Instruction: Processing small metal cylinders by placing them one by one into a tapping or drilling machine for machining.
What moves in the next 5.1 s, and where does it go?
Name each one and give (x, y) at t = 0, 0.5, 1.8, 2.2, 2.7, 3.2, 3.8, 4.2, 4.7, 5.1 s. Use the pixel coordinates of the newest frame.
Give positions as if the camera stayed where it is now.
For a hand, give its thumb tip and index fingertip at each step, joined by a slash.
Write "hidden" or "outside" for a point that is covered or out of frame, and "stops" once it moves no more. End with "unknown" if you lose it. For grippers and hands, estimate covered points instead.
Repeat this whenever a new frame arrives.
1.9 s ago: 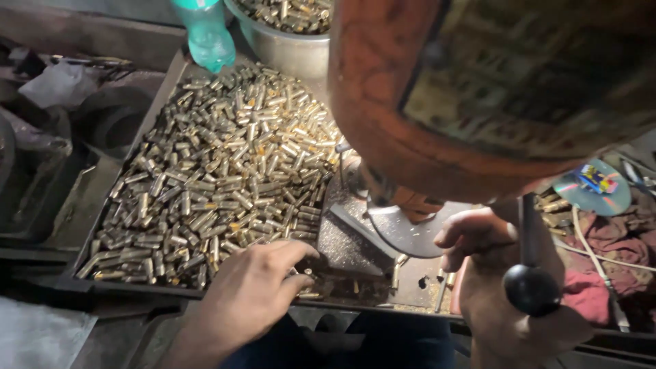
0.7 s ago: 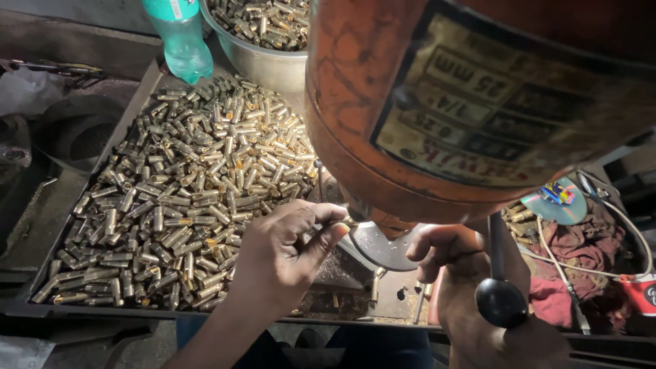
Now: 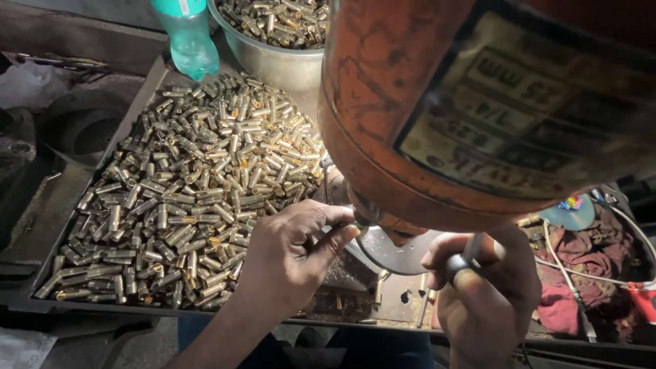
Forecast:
drill press feed lever with black ball knob: (461, 268) (521, 306) (471, 275) (460, 260) (518, 301) (513, 303) (517, 304) (481, 286) (489, 294) (517, 298)
left hand: (354, 232)/(349, 215) (293, 226)/(294, 225) (354, 229)/(350, 211) (353, 230)/(349, 211) (287, 202)/(291, 209) (281, 248)/(286, 252) (345, 229)/(346, 209) (356, 230)/(352, 212) (354, 232)/(352, 214) (288, 200)/(291, 202)
right hand: (473, 272)/(475, 214) (571, 354)/(490, 199) (491, 286)/(462, 229) (473, 269)/(469, 213) (569, 339)/(478, 202) (563, 341)/(476, 202) (565, 339)/(461, 226) (502, 298)/(461, 227) (488, 283)/(470, 208) (525, 278)/(460, 232)

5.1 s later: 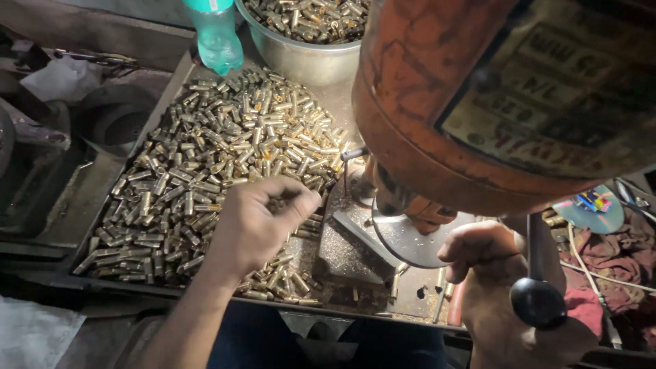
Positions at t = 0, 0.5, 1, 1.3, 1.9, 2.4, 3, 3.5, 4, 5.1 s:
drill press feed lever with black ball knob: (537, 300) (537, 303) (535, 303) (527, 301) (478, 265) (537, 300) (530, 301) (531, 302) (486, 271) (534, 300)
small brass cylinder: hidden hidden hidden hidden hidden hidden (326, 207) (375, 218) (378, 222) hidden
left hand: (307, 198)/(309, 200) (303, 235)/(307, 239) (357, 228)/(361, 209) (367, 225)/(365, 206) (367, 228)/(365, 209) (299, 191)/(300, 194) (330, 215)/(332, 203) (372, 225)/(368, 208) (373, 229)/(369, 212) (302, 220)/(306, 232)
right hand: (546, 279)/(477, 233) (592, 331)/(484, 214) (603, 352)/(475, 217) (576, 331)/(486, 209) (489, 278)/(488, 214) (591, 339)/(497, 203) (590, 344)/(486, 201) (578, 311)/(467, 217) (506, 280)/(493, 219) (582, 317)/(488, 208)

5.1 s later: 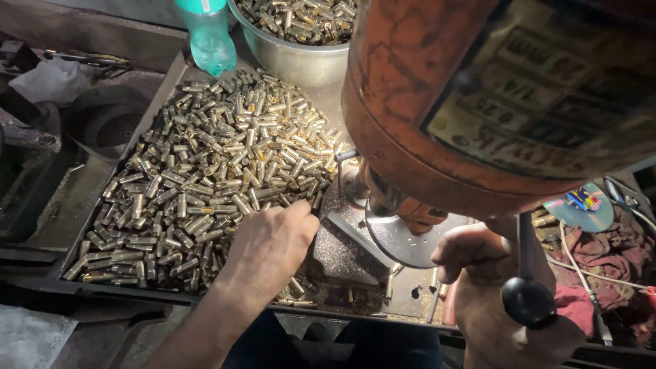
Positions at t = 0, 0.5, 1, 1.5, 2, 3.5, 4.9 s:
drill press feed lever with black ball knob: (528, 300) (530, 295) (524, 294) (528, 298) (479, 270) (530, 298) (470, 257)
small brass cylinder: hidden hidden (308, 213) (363, 214) (370, 219) hidden hidden
left hand: (298, 220)/(301, 233) (309, 202)/(314, 193) (310, 214)/(307, 205) (358, 223)/(358, 206) (363, 225)/(360, 209) (300, 222)/(306, 221) (361, 226)/(358, 206)
right hand: (574, 318)/(483, 207) (576, 306)/(490, 215) (584, 329)/(483, 208) (551, 293)/(479, 205) (494, 282)/(483, 208) (586, 331)/(486, 203) (478, 259)/(483, 210)

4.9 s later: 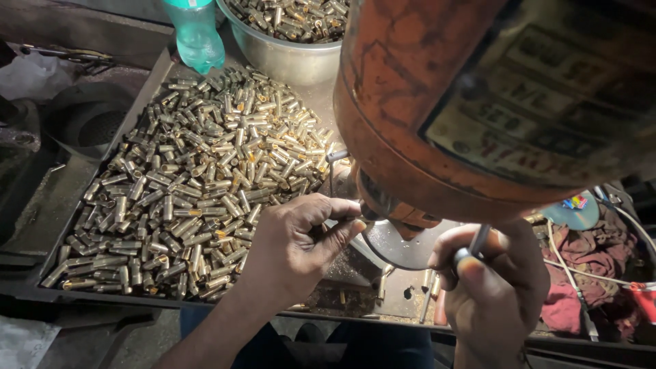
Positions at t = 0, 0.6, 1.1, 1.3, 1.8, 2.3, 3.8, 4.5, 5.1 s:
drill press feed lever with black ball knob: (467, 259) (531, 303) (533, 309) (535, 307) (519, 302) (485, 269) (528, 299) stops
small brass cylinder: hidden hidden hidden (317, 202) (363, 218) (368, 224) hidden hidden hidden
small brass cylinder: hidden hidden hidden hidden hidden hidden hidden (350, 217) (369, 218)
left hand: (358, 228)/(354, 208) (304, 192)/(307, 189) (296, 211)/(300, 210) (325, 211)/(323, 198) (358, 228)/(356, 211) (361, 232)/(358, 214) (276, 251)/(282, 251) (350, 226)/(351, 210) (367, 226)/(362, 207)
right hand: (476, 262)/(480, 211) (598, 344)/(470, 219) (617, 360)/(483, 198) (621, 362)/(489, 202) (573, 304)/(489, 190) (467, 271)/(480, 194) (597, 339)/(474, 201) (626, 349)/(475, 180) (591, 290)/(488, 177)

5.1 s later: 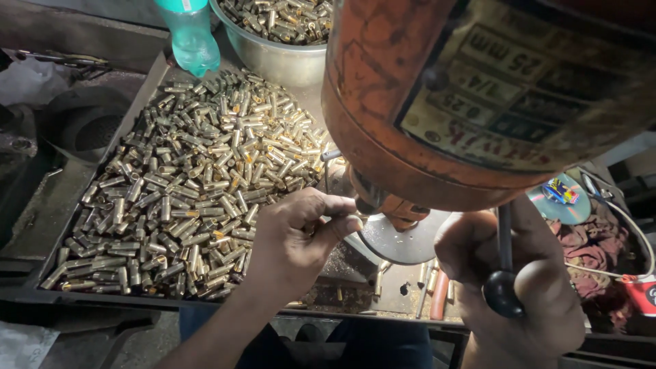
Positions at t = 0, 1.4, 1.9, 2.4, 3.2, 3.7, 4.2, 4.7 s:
drill press feed lever with black ball knob: (505, 292) hidden hidden (523, 310) (513, 310) (481, 296) (464, 255) (518, 308)
small brass cylinder: hidden hidden hidden (282, 124) (346, 224) (349, 227) (353, 229) hidden
left hand: (357, 224)/(352, 206) outside (277, 94)/(279, 88) (279, 133)/(278, 138) (342, 235)/(348, 218) (345, 233)/(339, 217) (345, 236)/(341, 220) (266, 192)/(267, 188)

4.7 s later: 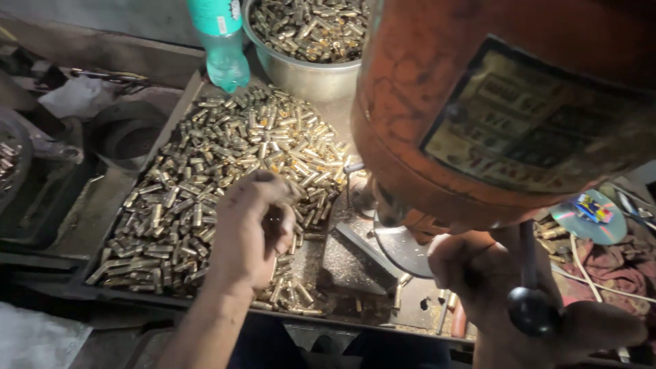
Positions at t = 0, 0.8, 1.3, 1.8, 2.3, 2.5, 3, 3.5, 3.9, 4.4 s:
drill press feed lever with black ball knob: (533, 310) (538, 310) (532, 307) (535, 309) (524, 306) (499, 285) (495, 270) (533, 310) stops
small brass cylinder: hidden hidden hidden (355, 222) (377, 228) (379, 232) (379, 233) hidden hidden hidden
left hand: (298, 196)/(298, 193) (300, 220)/(300, 224) (301, 226)/(299, 222) (347, 228)/(352, 221) (374, 235)/(370, 219) (375, 236)/(370, 221) (375, 237)/(370, 222) (315, 198)/(317, 202) (318, 204)/(320, 194) (344, 203)/(340, 193)
right hand: outside/(489, 216) (635, 324)/(485, 205) (628, 316)/(481, 203) (642, 334)/(475, 190) (509, 287)/(470, 206) (492, 281)/(485, 196) (484, 273)/(479, 203) (479, 250)/(443, 255) (485, 240)/(446, 254) (608, 304)/(479, 208)

